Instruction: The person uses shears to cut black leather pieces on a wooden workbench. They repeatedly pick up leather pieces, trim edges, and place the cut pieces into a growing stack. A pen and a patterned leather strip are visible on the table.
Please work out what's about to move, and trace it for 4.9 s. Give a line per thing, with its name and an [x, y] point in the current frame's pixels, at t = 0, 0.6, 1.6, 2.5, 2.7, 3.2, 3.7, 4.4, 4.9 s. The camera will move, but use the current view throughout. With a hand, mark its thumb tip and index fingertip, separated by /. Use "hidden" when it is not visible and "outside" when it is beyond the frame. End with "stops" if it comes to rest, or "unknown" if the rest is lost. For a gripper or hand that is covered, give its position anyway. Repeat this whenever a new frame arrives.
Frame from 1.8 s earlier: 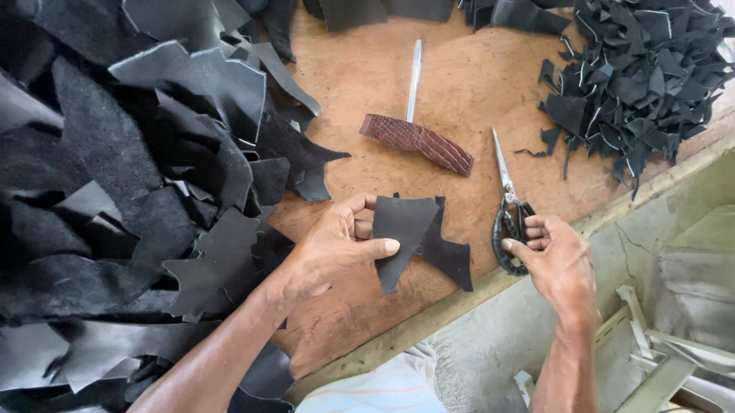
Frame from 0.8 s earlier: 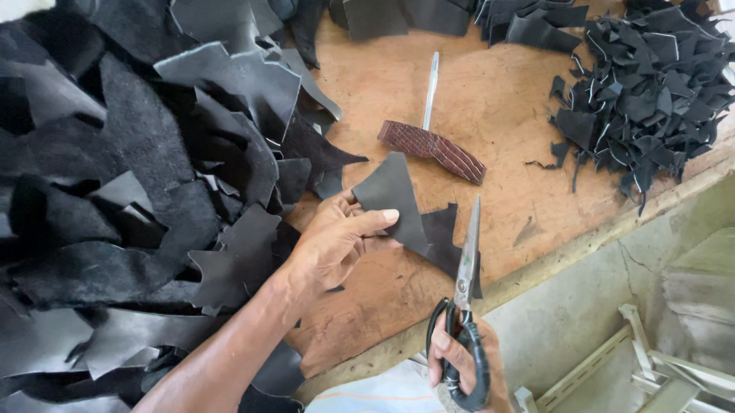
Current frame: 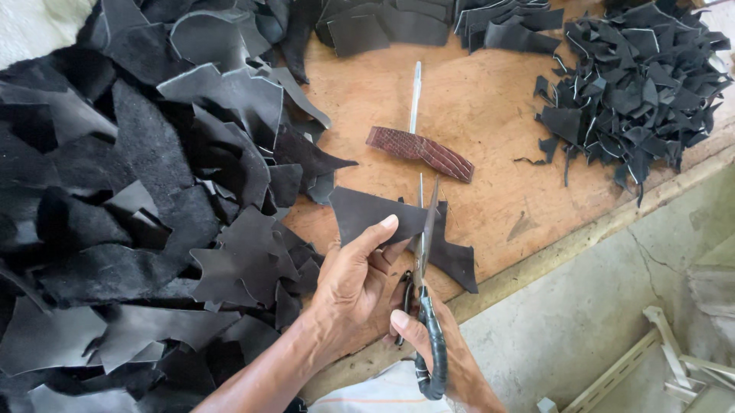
black-handled shears: [421, 291] [435, 297] [491, 263] [474, 322] [453, 328] [451, 321] stops
smooth black leather piece: [374, 217] [377, 214] [400, 216] [403, 213] [402, 213] stops
left hand: [388, 222]/[388, 215] [393, 222]/[395, 216] [403, 235]/[398, 205] [409, 238]/[399, 207] [409, 237]/[398, 207] [410, 238]/[398, 209] [410, 236]/[399, 206] stops
right hand: [398, 315]/[393, 308] [407, 316]/[410, 321] [474, 308]/[467, 276] [456, 352]/[451, 345] [442, 364]/[436, 355] [437, 355]/[438, 356] [434, 353]/[442, 361] stops

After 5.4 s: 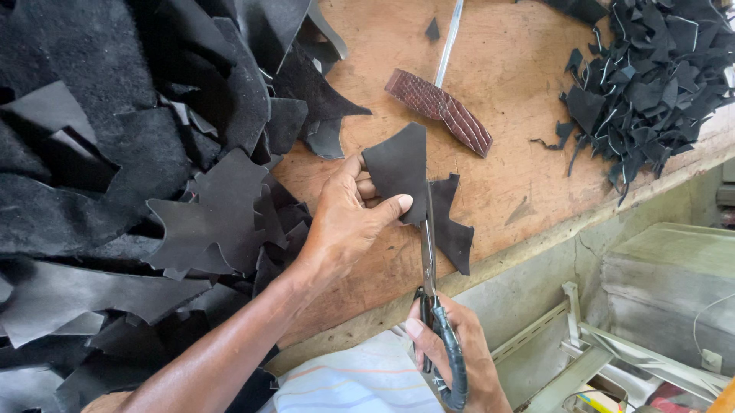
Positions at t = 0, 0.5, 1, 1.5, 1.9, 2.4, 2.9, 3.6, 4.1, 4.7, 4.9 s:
smooth black leather piece: [400, 171] [400, 171] [401, 171] [405, 175] [405, 178] [402, 178] [400, 177] [408, 191] stops
left hand: [407, 201]/[396, 167] [408, 200]/[398, 167] [408, 201]/[395, 169] [408, 192]/[402, 169] [409, 196]/[407, 169] [405, 196]/[404, 168] [401, 196]/[400, 170] [407, 204]/[406, 178] stops
right hand: [409, 325]/[413, 330] [403, 326]/[410, 331] [405, 321]/[413, 330] [408, 329]/[414, 334] [408, 315]/[412, 323] [402, 315]/[411, 323] [401, 315]/[410, 323] [405, 310]/[408, 319] [405, 311]/[411, 319] [408, 314]/[412, 321] [409, 316]/[413, 323]

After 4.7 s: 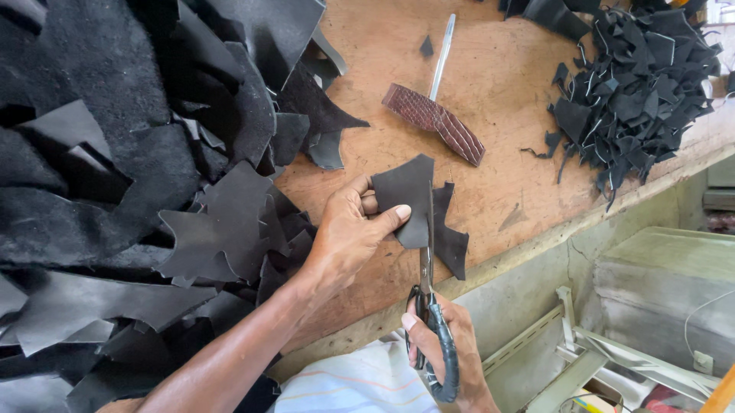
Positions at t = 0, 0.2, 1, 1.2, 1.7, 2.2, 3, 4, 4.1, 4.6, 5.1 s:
left hand: [406, 210]/[403, 188] [406, 211]/[402, 188] [406, 212]/[399, 190] [406, 212]/[398, 190] [404, 214]/[398, 191] [401, 201]/[407, 199] [402, 201]/[408, 199] stops

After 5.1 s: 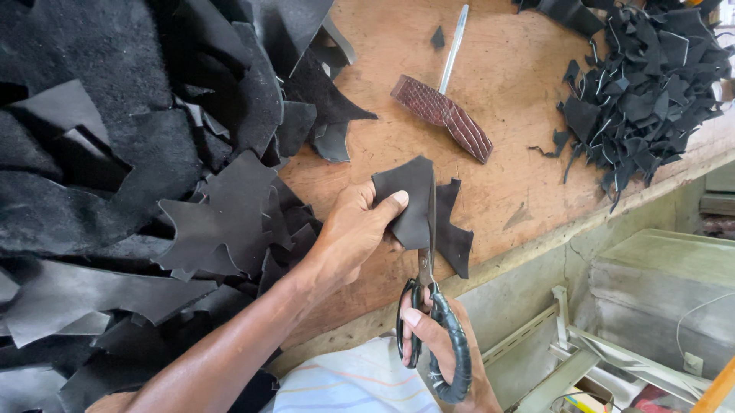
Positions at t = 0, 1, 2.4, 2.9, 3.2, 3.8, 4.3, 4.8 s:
smooth black leather piece: [408, 201] [409, 204] [411, 223] [412, 223] [413, 223] [413, 237] stops
left hand: [405, 195]/[414, 200] [407, 197]/[415, 208] [409, 209]/[421, 224] stops

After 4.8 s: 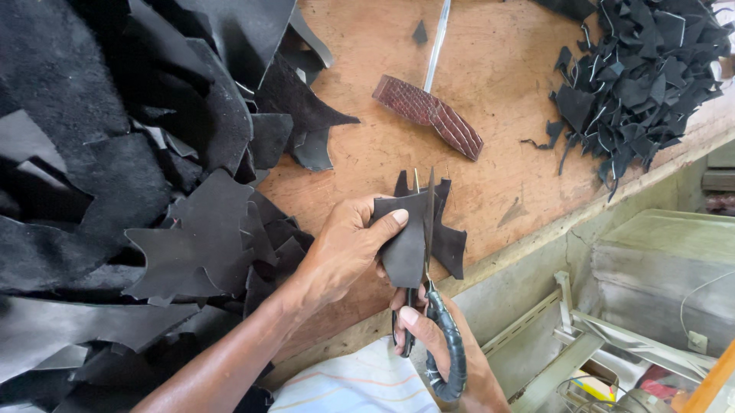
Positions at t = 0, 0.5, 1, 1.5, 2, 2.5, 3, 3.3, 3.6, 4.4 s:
black-handled shears: [425, 282] [427, 285] [426, 285] [425, 286] [423, 293] [426, 302] [430, 290] stops
right hand: [406, 312]/[393, 308] [409, 313]/[405, 315] [415, 318]/[400, 315] [412, 313]/[402, 315] [419, 331]/[397, 325] [424, 347]/[401, 337] [425, 324]/[403, 317] [425, 323]/[403, 315] [423, 322]/[401, 316] [430, 323]/[397, 315]

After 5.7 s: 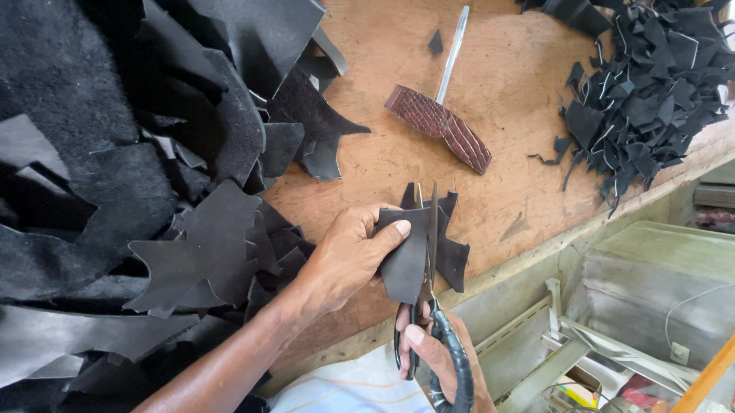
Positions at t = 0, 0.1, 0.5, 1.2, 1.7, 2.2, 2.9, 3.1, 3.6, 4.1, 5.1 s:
black-handled shears: [427, 299] [427, 300] [429, 301] [432, 304] [433, 297] [433, 294] [432, 296] [436, 305] [442, 306] [436, 319] [443, 328]
smooth black leather piece: [403, 254] [403, 254] [403, 254] [402, 257] [402, 265] [402, 263] [400, 272] [406, 277] [408, 255] [423, 264] [437, 295]
left hand: [407, 226]/[415, 230] [407, 227]/[417, 232] [408, 225]/[417, 234] [407, 228]/[416, 238] [410, 239]/[422, 238] [409, 235]/[420, 239] [412, 237]/[412, 229] [419, 240]/[417, 233] [420, 251]/[399, 228] [404, 241]/[399, 223] [412, 269]/[417, 260]
right hand: [414, 330]/[402, 324] [413, 332]/[402, 326] [413, 332]/[404, 331] [415, 334]/[411, 338] [423, 324]/[428, 332] [419, 326]/[408, 322] [427, 335]/[406, 319] [427, 343]/[404, 323] [436, 346]/[414, 333] [445, 362]/[408, 352] [438, 360]/[410, 348]

